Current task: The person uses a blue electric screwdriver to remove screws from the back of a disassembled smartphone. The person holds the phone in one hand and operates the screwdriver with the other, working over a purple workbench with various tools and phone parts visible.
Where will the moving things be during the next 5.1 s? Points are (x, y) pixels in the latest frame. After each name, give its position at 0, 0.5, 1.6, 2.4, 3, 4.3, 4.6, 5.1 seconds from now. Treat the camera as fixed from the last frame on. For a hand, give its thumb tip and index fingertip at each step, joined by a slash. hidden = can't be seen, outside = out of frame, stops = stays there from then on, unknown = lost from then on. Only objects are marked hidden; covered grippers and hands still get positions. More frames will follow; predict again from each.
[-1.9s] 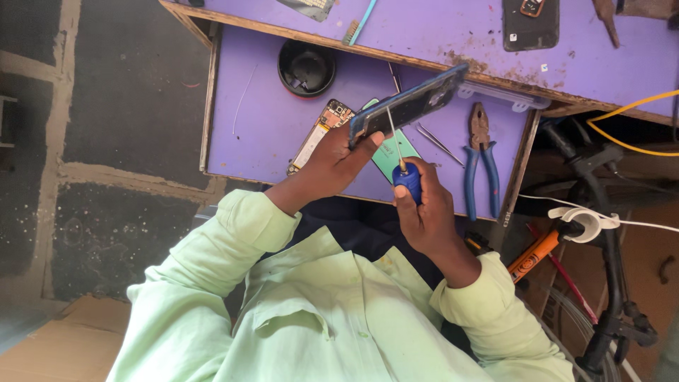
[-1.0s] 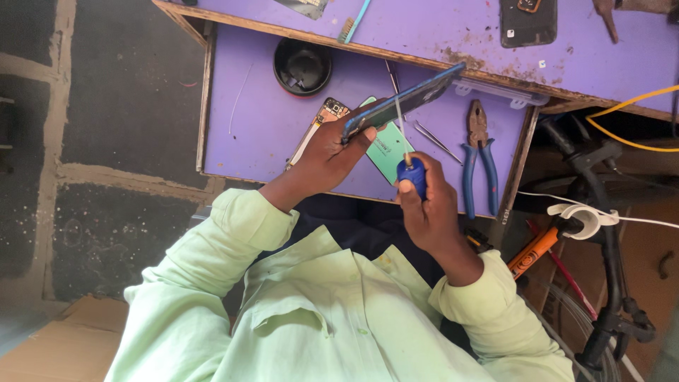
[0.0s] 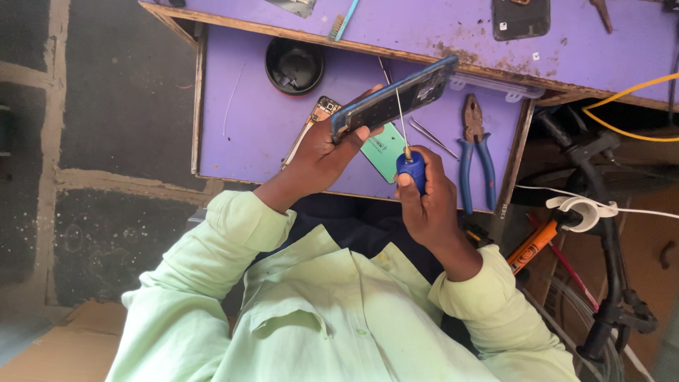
blue electric screwdriver: (411, 169) (415, 166) (414, 168) (415, 168) (419, 164) (426, 161) (431, 159) (437, 156)
right hand: (401, 175)/(407, 150) (404, 172)/(411, 149) (406, 173)/(413, 148) (403, 174)/(413, 149) (408, 169)/(417, 146) (415, 166)/(427, 141) (420, 162)/(432, 139) (425, 158)/(434, 137)

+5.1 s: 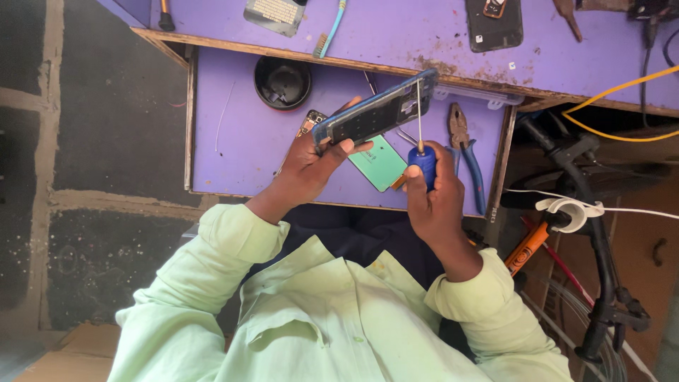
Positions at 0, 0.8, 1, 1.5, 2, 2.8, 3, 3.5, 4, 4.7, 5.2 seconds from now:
blue smartphone frame: (375, 112) (373, 111) (374, 110) (372, 113) (371, 111) (374, 111) (374, 111) (373, 111) (380, 117) (384, 124) (384, 123)
blue electric screwdriver: (422, 163) (421, 165) (423, 164) (426, 162) (423, 162) (429, 162) (428, 162) (428, 162) (406, 173) (384, 187) (382, 189)
left hand: (349, 143)/(360, 111) (348, 141)/(359, 109) (348, 140)/(359, 111) (346, 142)/(355, 110) (346, 142)/(354, 98) (348, 142)/(357, 107) (348, 142)/(358, 111) (347, 143)/(358, 112) (353, 147)/(360, 104) (361, 155)/(371, 115) (362, 154)/(371, 113)
right hand: (411, 166)/(419, 145) (411, 168)/(420, 146) (413, 167)/(421, 147) (415, 165)/(426, 143) (415, 165)/(427, 143) (416, 166)/(427, 145) (417, 165)/(426, 145) (416, 165)/(426, 145) (394, 178)/(406, 155) (373, 194)/(383, 169) (372, 196)/(381, 170)

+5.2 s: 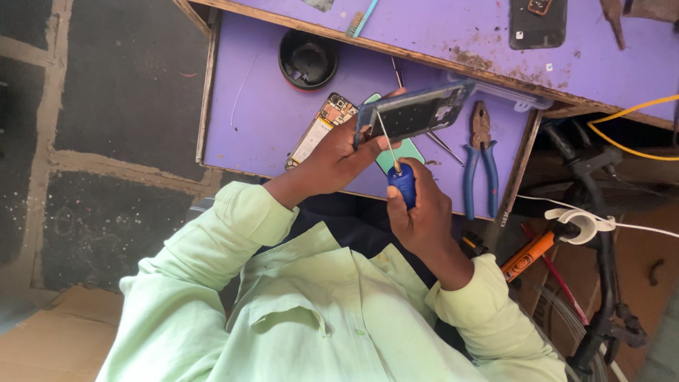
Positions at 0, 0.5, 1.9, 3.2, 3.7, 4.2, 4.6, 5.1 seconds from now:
left hand: (386, 143)/(400, 100) (387, 144)/(402, 100) (387, 145)/(403, 111) (382, 137)/(400, 99) (383, 137)/(401, 101) (382, 137)/(399, 100) (383, 137)/(401, 103) (382, 140)/(390, 86)

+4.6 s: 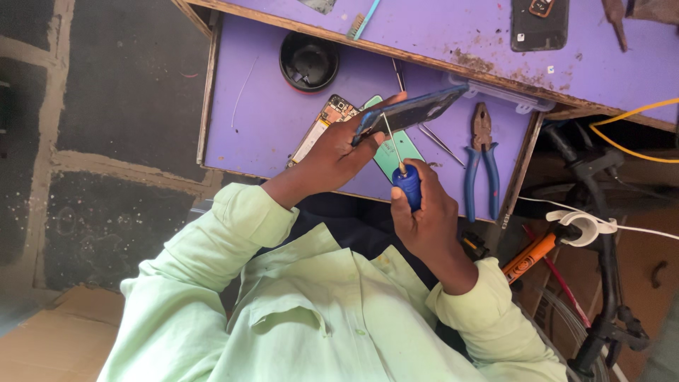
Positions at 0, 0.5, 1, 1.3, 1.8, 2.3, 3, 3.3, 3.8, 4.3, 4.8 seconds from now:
blue smartphone frame: (408, 112) (408, 113) (407, 115) (409, 117) (411, 131) (389, 139) (364, 147) (366, 148) (368, 155) (366, 151) (362, 145)
blue electric screwdriver: (406, 183) (405, 183) (408, 182) (406, 183) (402, 183) (419, 173) stops
left hand: (383, 138)/(401, 104) (382, 140)/(391, 86) (382, 141)/(393, 90) (383, 143)/(394, 90) (384, 152)/(402, 105) (377, 133)/(382, 102) (365, 117)/(383, 104) (366, 118)/(383, 104) (378, 133)/(396, 115) (371, 126)/(385, 100) (366, 121)/(380, 99)
right hand: (394, 188)/(407, 163) (394, 188)/(407, 162) (395, 186)/(410, 162) (394, 189)/(408, 163) (390, 188)/(406, 161) (405, 179)/(424, 152) stops

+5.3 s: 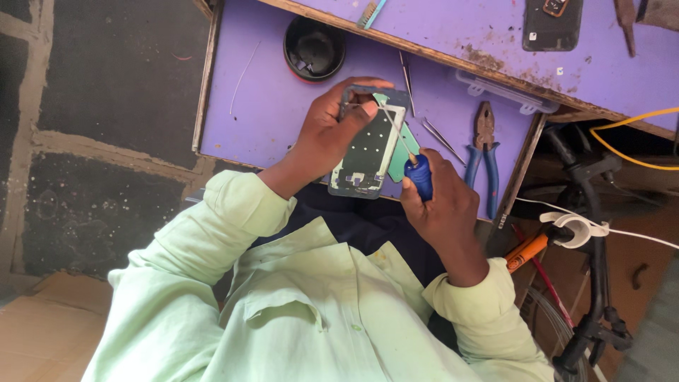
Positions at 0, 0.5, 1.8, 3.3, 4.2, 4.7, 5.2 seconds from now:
blue smartphone frame: (368, 142) (368, 141) (373, 148) (373, 147) (376, 144) (389, 142) (391, 137)
left hand: (373, 107)/(388, 90) (373, 102)/(382, 91) (380, 111)/(375, 102) (379, 111)/(375, 104) (379, 107)/(376, 98) (382, 114)/(396, 92) (380, 111)/(389, 87)

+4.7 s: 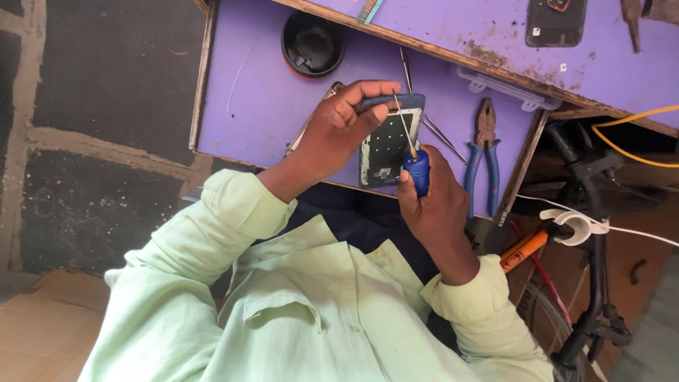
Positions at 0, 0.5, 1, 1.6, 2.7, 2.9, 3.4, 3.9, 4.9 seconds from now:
left hand: (383, 112)/(397, 90) (380, 109)/(389, 85) (369, 96)/(379, 76) (376, 104)/(384, 83) (377, 107)/(385, 87) (376, 106)/(386, 86) (387, 118)/(397, 96) (386, 111)/(398, 89) (385, 111)/(394, 90)

